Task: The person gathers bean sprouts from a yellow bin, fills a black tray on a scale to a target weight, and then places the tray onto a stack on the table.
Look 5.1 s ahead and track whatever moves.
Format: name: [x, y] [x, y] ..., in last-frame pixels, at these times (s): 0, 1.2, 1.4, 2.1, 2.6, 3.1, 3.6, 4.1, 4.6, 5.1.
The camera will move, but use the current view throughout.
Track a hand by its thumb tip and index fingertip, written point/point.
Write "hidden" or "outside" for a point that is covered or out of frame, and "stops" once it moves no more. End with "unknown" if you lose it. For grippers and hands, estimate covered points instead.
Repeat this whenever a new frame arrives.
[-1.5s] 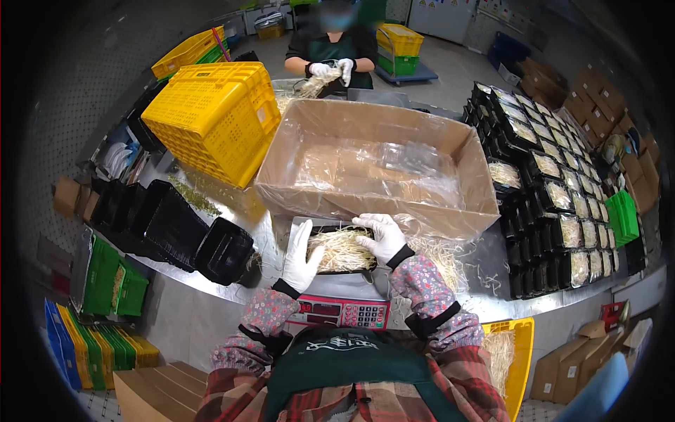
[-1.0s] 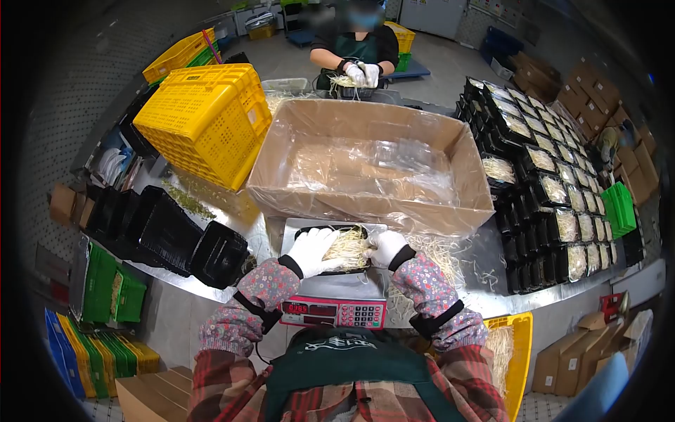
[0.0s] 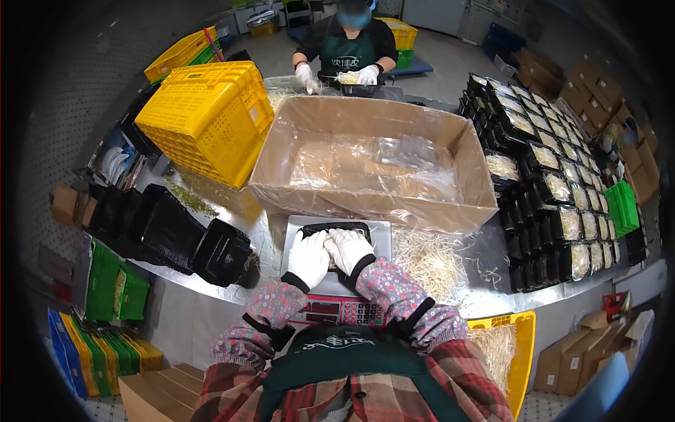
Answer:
black tray filled with bean sprouts: [334, 246] [302, 249] [302, 250] [346, 248] stops
clear plastic lid: hidden hidden hidden hidden [419, 187] [413, 198] [372, 243] [405, 221] [365, 225] [257, 244]
left hand: [325, 254]/[323, 234] [316, 264]/[309, 234] [315, 266]/[309, 234] [362, 261]/[358, 227] [358, 266]/[353, 222] [316, 225]/[299, 198] [319, 258]/[317, 245] [343, 244]/[338, 243] [307, 229]/[303, 207] [214, 231]/[212, 217]
right hand: [327, 246]/[333, 232] [343, 257]/[344, 233] [382, 240]/[389, 223] [414, 252]/[418, 250] [431, 207]/[433, 202] [440, 193]/[433, 185] [416, 239]/[416, 219] [446, 232]/[447, 213] [423, 233]/[425, 213] [335, 263]/[341, 254]

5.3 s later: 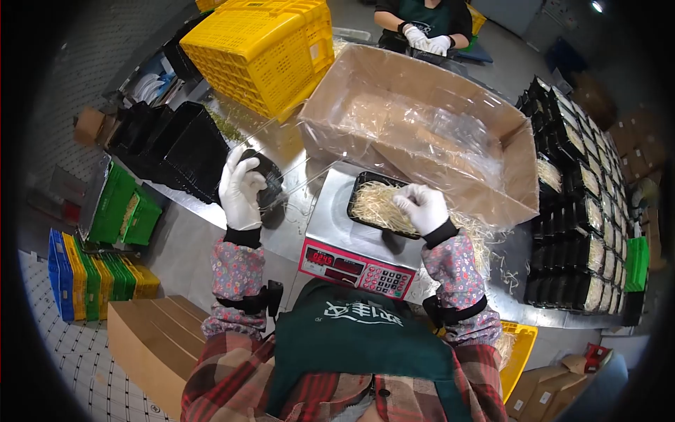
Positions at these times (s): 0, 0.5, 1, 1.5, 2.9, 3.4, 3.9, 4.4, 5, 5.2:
black tray filled with bean sprouts: [387, 206] [387, 206] [387, 206] [387, 206] [387, 206] [387, 207] [384, 202] [419, 221] [557, 167] [557, 164]
clear plastic lid: [295, 169] [325, 177] [392, 188] [372, 170] [389, 203] [389, 207] [386, 200] [423, 220] [558, 167] [558, 163]
left hand: [243, 162]/[243, 147] [276, 166]/[285, 153] [378, 174]/[387, 169] [333, 152]/[346, 144] [361, 182]/[361, 178] [351, 216]/[348, 214] [372, 217]/[382, 237] [377, 221]/[379, 236] [369, 219]/[371, 224] [326, 207]/[328, 203]
right hand: [394, 200]/[398, 199] [439, 215]/[442, 204] [424, 221]/[427, 218] [451, 230]/[468, 208] [421, 193]/[421, 196] [415, 230]/[423, 229] [365, 184]/[377, 160] [435, 203]/[432, 200] [557, 175]/[559, 184] [558, 179]/[554, 182]

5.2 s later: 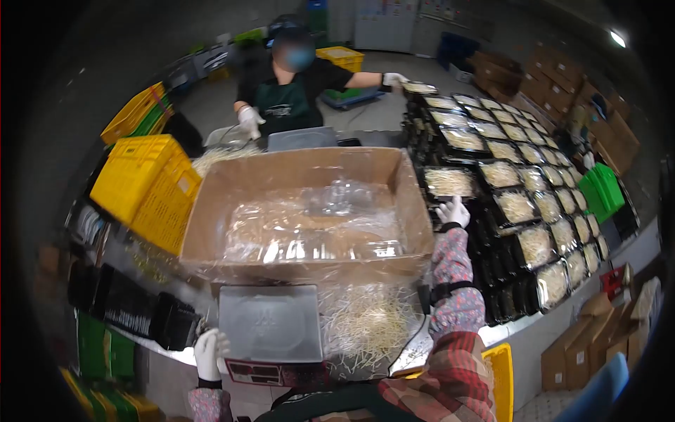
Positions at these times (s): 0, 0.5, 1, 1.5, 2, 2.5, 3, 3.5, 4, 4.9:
empty black tray: [175, 322] [171, 320] [201, 266] [391, 312] stops
bunch of bean sprouts: hidden hidden hidden [424, 403] [424, 403] [425, 408] [441, 420] outside outside outside
left hand: [212, 336]/[215, 331] [180, 330]/[176, 324] [203, 304]/[199, 298] [385, 337]/[400, 327] [438, 401]/[430, 382] [429, 382]/[417, 367] outside/[452, 405] outside/[450, 412] outside outside
right hand: [455, 197]/[453, 201] [439, 270]/[439, 264] [402, 360]/[405, 354] outside [448, 412]/[475, 401] [442, 417]/[463, 408] outside/[459, 416] outside outside outside

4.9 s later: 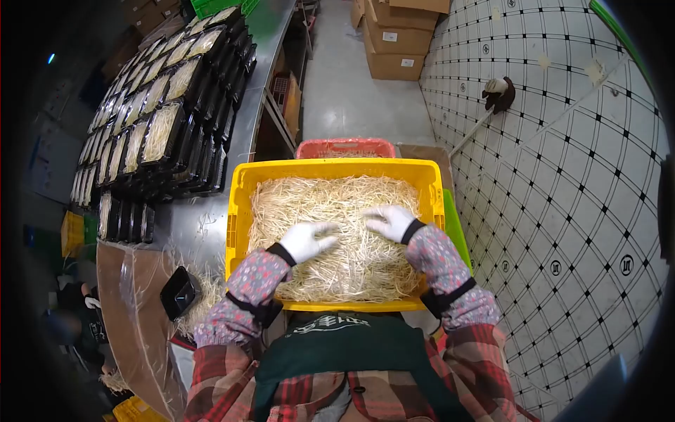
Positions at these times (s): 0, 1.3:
bunch of bean sprouts: [353, 230] [347, 249]
left hand: [334, 243]/[333, 221] [329, 271]/[327, 224]
right hand: [368, 229]/[364, 214] [367, 278]/[361, 224]

